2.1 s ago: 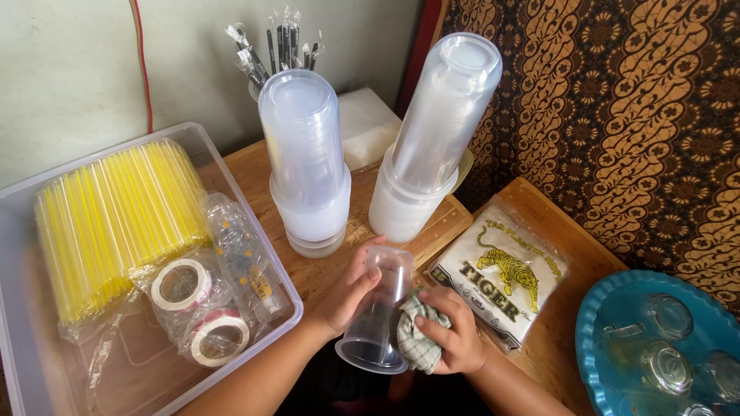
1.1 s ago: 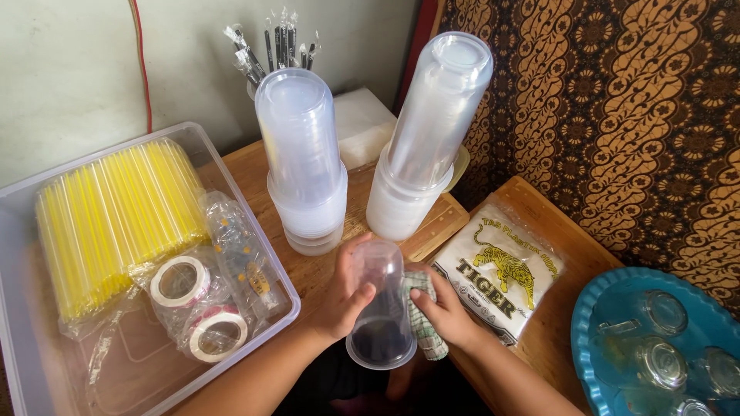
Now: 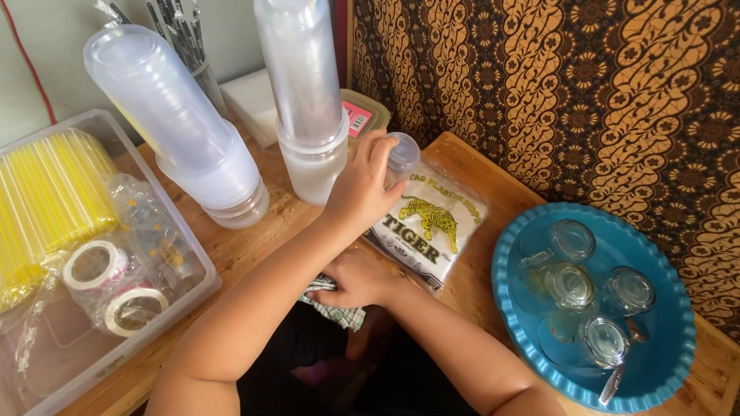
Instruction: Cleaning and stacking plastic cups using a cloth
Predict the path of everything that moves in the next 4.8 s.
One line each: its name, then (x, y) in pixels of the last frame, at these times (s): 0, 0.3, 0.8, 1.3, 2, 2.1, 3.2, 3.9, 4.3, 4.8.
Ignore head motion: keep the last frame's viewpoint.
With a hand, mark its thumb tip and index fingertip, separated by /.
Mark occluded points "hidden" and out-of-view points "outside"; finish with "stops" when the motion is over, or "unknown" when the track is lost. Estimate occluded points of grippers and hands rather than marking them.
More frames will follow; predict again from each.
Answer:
green checked cloth: (335, 303) (336, 306) (323, 303) (310, 291) (246, 227) (230, 226) (223, 234) (221, 245) (222, 244) (248, 261)
clear plastic cup: (393, 165) (384, 163) (374, 165) stops
clear plastic cup: (156, 92) (156, 92) (156, 92) (163, 96) (177, 95) (171, 94) (132, 88) (23, 71) outside outside
left hand: (401, 183)/(395, 145) (392, 175)/(394, 149) (314, 145)/(290, 125) (202, 132)/(143, 81) (218, 155)/(161, 93) (212, 153)/(157, 92) (171, 138)/(122, 87) (93, 139)/(18, 65) outside (8, 160)/outside
right hand: (312, 299)/(310, 273) (311, 299)/(315, 275) (310, 305)/(302, 279) (307, 299)/(298, 267) (262, 212)/(227, 185) (248, 212)/(209, 178) (232, 218)/(207, 180) (230, 228)/(202, 182) (228, 226)/(207, 177) (251, 255)/(238, 212)

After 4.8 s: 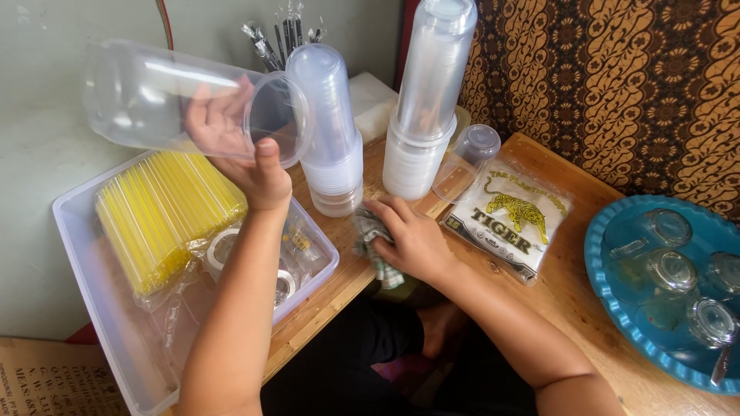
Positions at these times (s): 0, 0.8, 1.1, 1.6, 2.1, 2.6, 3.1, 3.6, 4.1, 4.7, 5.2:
green checked cloth: (376, 245) (450, 245) (461, 238) (461, 247) (469, 246) (467, 240) (468, 245) (469, 241) (466, 246) (498, 218) (476, 253)
clear plastic cup: (199, 102) (399, 204) (402, 201) (414, 221) (422, 213) (428, 211) (431, 205) (425, 211) (424, 215) (437, 223) (436, 245)
left hand: (267, 143)/(207, 92) (425, 231)/(393, 189) (423, 229)/(395, 189) (424, 253)/(416, 205) (438, 254)/(423, 207) (429, 245)/(433, 210) (440, 245)/(425, 195) (425, 248)/(423, 207) (420, 262)/(427, 207) (424, 241)/(428, 187) (432, 249)/(442, 209)
right hand: (377, 240)/(368, 201) (456, 238)/(454, 213) (468, 228)/(471, 208) (460, 258)/(458, 229) (466, 266)/(467, 250) (463, 254)/(464, 230) (466, 271)/(466, 246) (461, 259)/(469, 236) (458, 265)/(462, 239) (510, 215)/(524, 194) (463, 280)/(471, 258)

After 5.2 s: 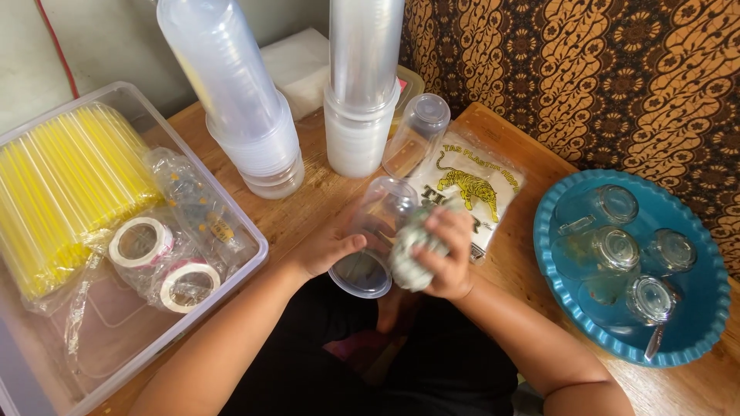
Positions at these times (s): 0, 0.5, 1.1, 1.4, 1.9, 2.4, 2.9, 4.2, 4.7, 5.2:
green checked cloth: (416, 246) (405, 255) (401, 257) (432, 220) (426, 239) (422, 257) (432, 253) (403, 259) (420, 233) (400, 240)
clear plastic cup: (375, 237) (373, 235) (370, 231) (385, 255) (380, 268) (370, 290) (380, 272) (360, 237) (368, 246) (366, 236)
left hand: (368, 243)/(383, 195) (363, 230)/(379, 188) (349, 217)/(376, 188) (386, 276)/(397, 214) (389, 286)/(396, 236) (381, 292)/(389, 284) (391, 278)/(400, 240) (348, 211)/(368, 198) (379, 231)/(368, 188) (350, 201)/(356, 179)
right hand: (403, 276)/(410, 252) (397, 291)/(381, 276) (394, 298)/(376, 282) (435, 206)/(445, 186) (421, 238)/(405, 227) (419, 259)/(396, 252) (416, 217)/(399, 210) (392, 258)/(392, 209) (419, 233)/(440, 211) (396, 260)/(411, 220)

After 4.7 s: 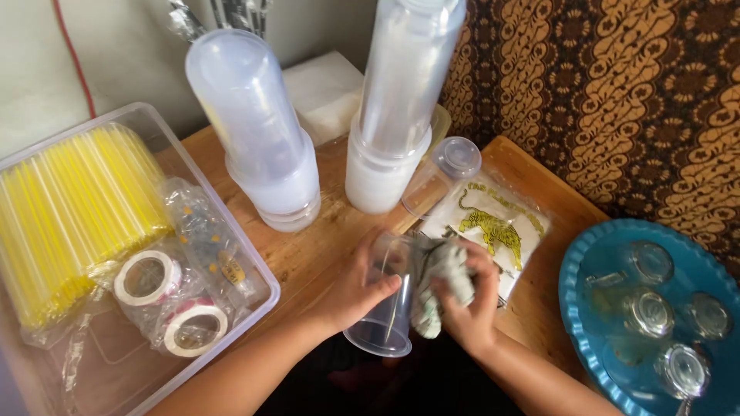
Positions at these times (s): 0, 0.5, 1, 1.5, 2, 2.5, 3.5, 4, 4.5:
green checked cloth: (439, 282) (419, 292) (408, 309) (421, 292) stops
left hand: (397, 281)/(385, 228) (367, 245)/(373, 216) (373, 250)/(384, 222) (371, 246)/(389, 224) (373, 246)/(391, 223) (374, 252)/(382, 222) (374, 259)/(402, 249) (380, 255)/(394, 246) (392, 261)/(399, 250)
right hand: (438, 281)/(463, 262) (413, 313)/(432, 271) (414, 332)/(397, 320) (419, 305)/(415, 283) (417, 313)/(401, 299) (417, 300)/(408, 280) (417, 309)/(395, 303) (412, 320)/(397, 305) (414, 317)/(397, 296)

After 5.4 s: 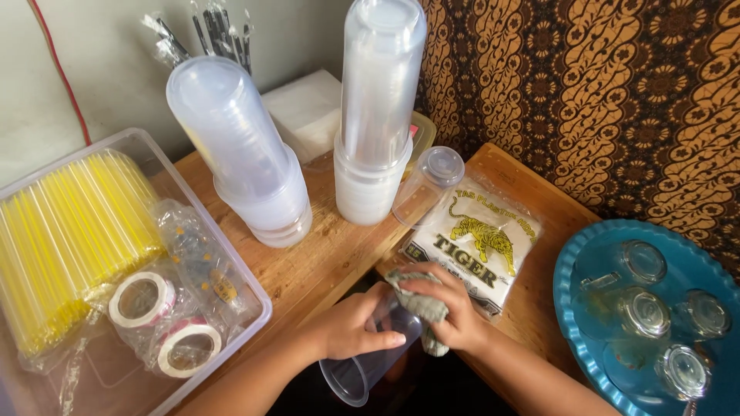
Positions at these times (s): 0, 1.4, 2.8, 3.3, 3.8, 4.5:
green checked cloth: (424, 310) (418, 309) (409, 316) (403, 320) (401, 328) (412, 314)
clear plastic cup: (372, 347) (377, 315) (363, 308) (364, 302) (364, 302) (371, 305)
left hand: (402, 340)/(406, 299) (377, 296)/(381, 254) (363, 281)/(376, 249) (357, 269)/(367, 235) (359, 268)/(382, 251) (371, 285)/(376, 254)
right hand: (422, 307)/(402, 287) (419, 345)/(413, 307) (402, 339)/(402, 303) (401, 355)/(392, 319) (405, 365)/(387, 335) (409, 323)/(404, 295)

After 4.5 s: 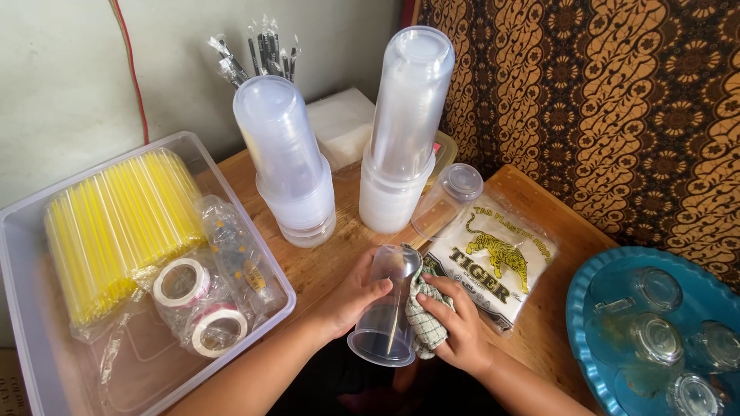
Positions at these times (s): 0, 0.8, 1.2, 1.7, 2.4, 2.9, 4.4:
green checked cloth: (427, 315) (417, 317) (430, 307) (427, 335) (419, 313) (412, 303) (422, 304)
clear plastic cup: (387, 305) (381, 313) (384, 308) (448, 247) (499, 192) (499, 192) (481, 201)
left hand: (390, 285)/(395, 258) (388, 278)/(401, 265) (379, 297)/(381, 247) (453, 290)/(400, 219) (525, 205)/(508, 145) (395, 208)/(356, 163) (510, 197)/(493, 153)
right hand: (423, 324)/(420, 296) (420, 365)/(404, 329) (431, 300)/(421, 269) (409, 314)/(405, 281) (418, 317)/(405, 281) (416, 315)/(399, 282) (425, 313)/(419, 276)

